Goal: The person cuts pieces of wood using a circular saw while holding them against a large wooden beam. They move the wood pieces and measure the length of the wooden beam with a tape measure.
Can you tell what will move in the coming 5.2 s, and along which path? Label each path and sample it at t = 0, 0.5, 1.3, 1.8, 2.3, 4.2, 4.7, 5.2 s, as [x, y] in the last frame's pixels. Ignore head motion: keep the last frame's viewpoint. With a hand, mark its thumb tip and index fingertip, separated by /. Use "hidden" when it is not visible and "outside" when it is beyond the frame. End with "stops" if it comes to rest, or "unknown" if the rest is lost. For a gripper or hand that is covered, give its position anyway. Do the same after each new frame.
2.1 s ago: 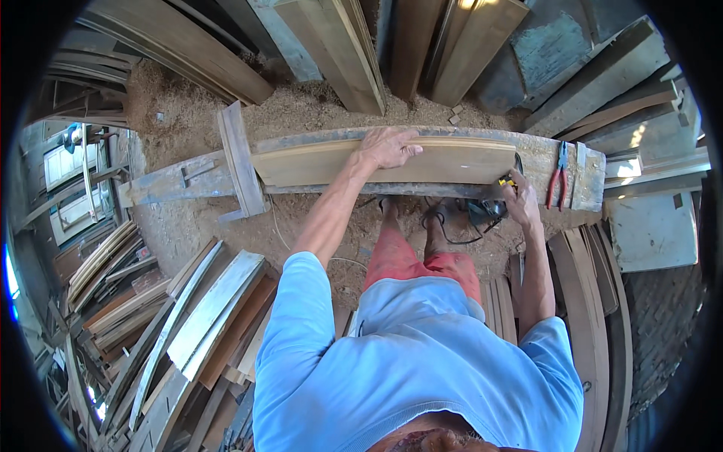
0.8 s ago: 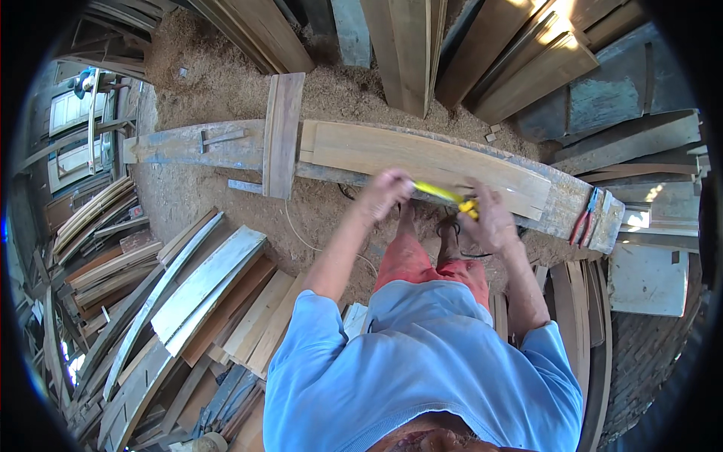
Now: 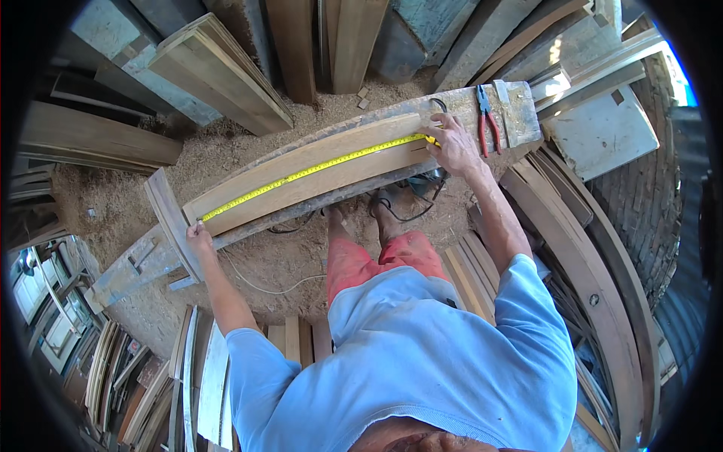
yellow and black tape measure: [434, 139] [433, 135] [401, 177] [510, 125] [515, 111] [520, 117] stops
wooden T-shaped saw guide: [173, 224] [173, 224] [173, 224] [173, 224] [173, 224] [261, 149] [361, 129] [352, 104]
left hand: [199, 220]/[200, 223] [198, 219]/[200, 224] [192, 222]/[188, 224] [317, 198]/[319, 147] [314, 195]/[316, 144] [281, 211]/[276, 213] [316, 189]/[327, 146] [327, 205]/[348, 170]
right hand: [432, 147]/[422, 130] [429, 151]/[419, 135] [405, 184]/[394, 169] [499, 124]/[510, 110] [504, 115]/[522, 102] [305, 220]/[303, 205] [385, 189]/[385, 178] [375, 166]/[374, 164]

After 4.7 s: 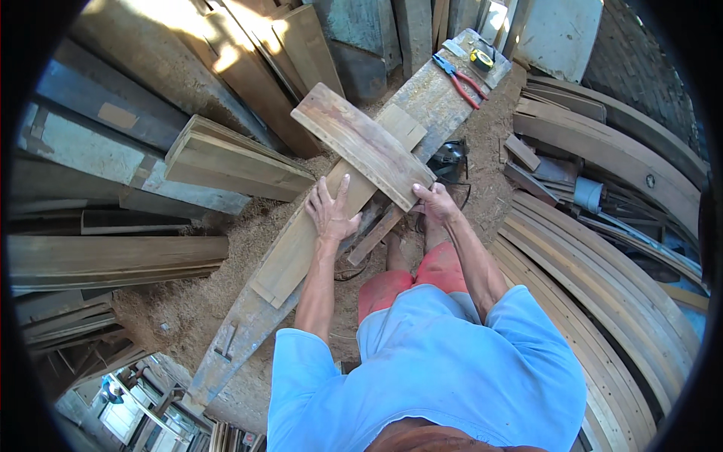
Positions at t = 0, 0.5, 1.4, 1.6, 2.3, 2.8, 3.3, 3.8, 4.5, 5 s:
wooden T-shaped saw guide: [364, 145] [346, 129] stops
teal circular saw: [448, 162] [448, 162] [448, 162] [448, 162] hidden hidden [474, 181] [489, 197] [475, 187] [515, 183]
left hand: [357, 216]/[347, 174] [372, 224]/[374, 185] [367, 221]/[380, 189] [366, 223]/[378, 191] [363, 236]/[374, 211] [376, 231]/[380, 211] [364, 234]/[374, 205] [366, 219]/[375, 188] stops
right hand: [414, 185]/[410, 177] [396, 171]/[395, 171] [416, 179]/[413, 191] [444, 193]/[445, 204] [441, 199]/[439, 193] [454, 184]/[453, 174] [473, 188]/[475, 178] [491, 206]/[492, 198] [486, 217]/[484, 198] [572, 240]/[549, 202]

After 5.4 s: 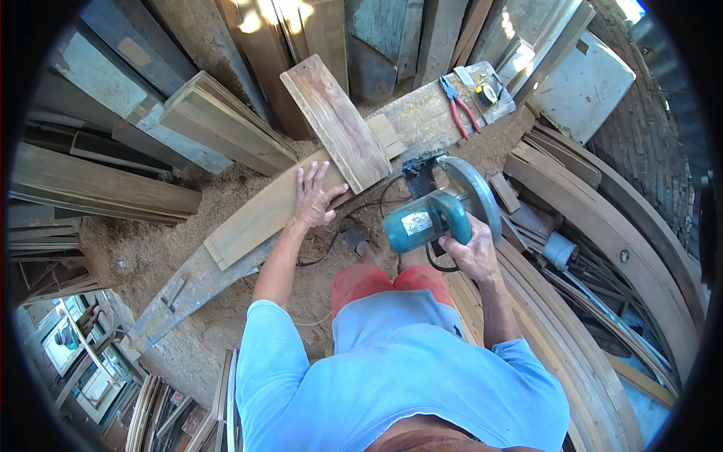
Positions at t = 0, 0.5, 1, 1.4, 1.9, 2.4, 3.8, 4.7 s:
teal circular saw: [443, 210] [413, 202] [411, 198] [394, 194] [382, 194] [377, 187] [433, 204] [426, 201]
left hand: [330, 215]/[345, 188] [331, 216]/[347, 187] [332, 214]/[315, 170] stops
right hand: [443, 242]/[446, 226] [411, 228]/[416, 213] [410, 224]/[415, 209] [394, 216]/[399, 204] [382, 219]/[381, 205] [375, 209]/[373, 195] [433, 226]/[436, 211] [429, 223]/[429, 209]

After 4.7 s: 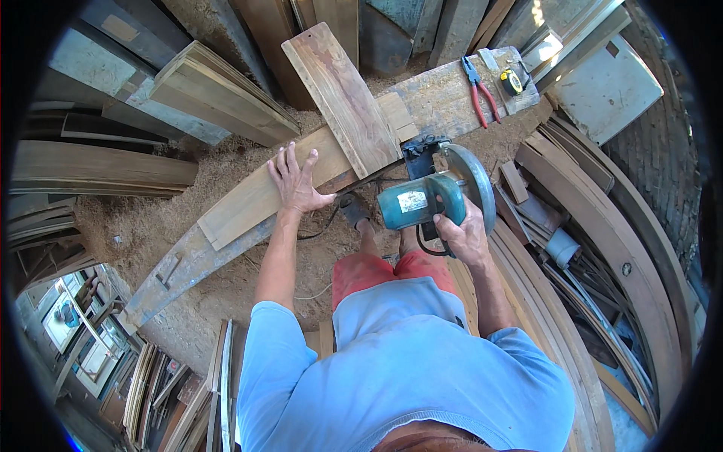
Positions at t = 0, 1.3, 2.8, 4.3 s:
teal circular saw: [437, 193] [437, 191] [377, 169] [357, 137]
right hand: [438, 219]/[440, 203] [438, 218]/[441, 201] [378, 197]/[376, 182] [358, 158]/[358, 146]

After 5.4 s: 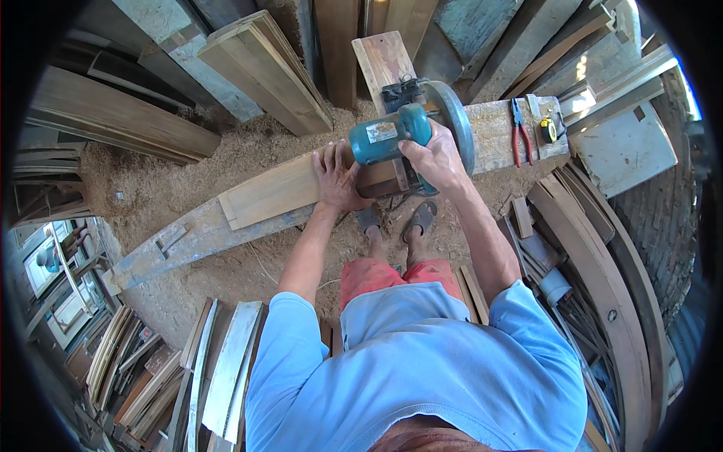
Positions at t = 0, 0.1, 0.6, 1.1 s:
teal circular saw: [411, 129] [410, 125] [481, 174] [500, 248]
right hand: [404, 143]/[406, 135] [401, 136]/[405, 129] [478, 197]/[481, 169] [496, 249]/[500, 245]

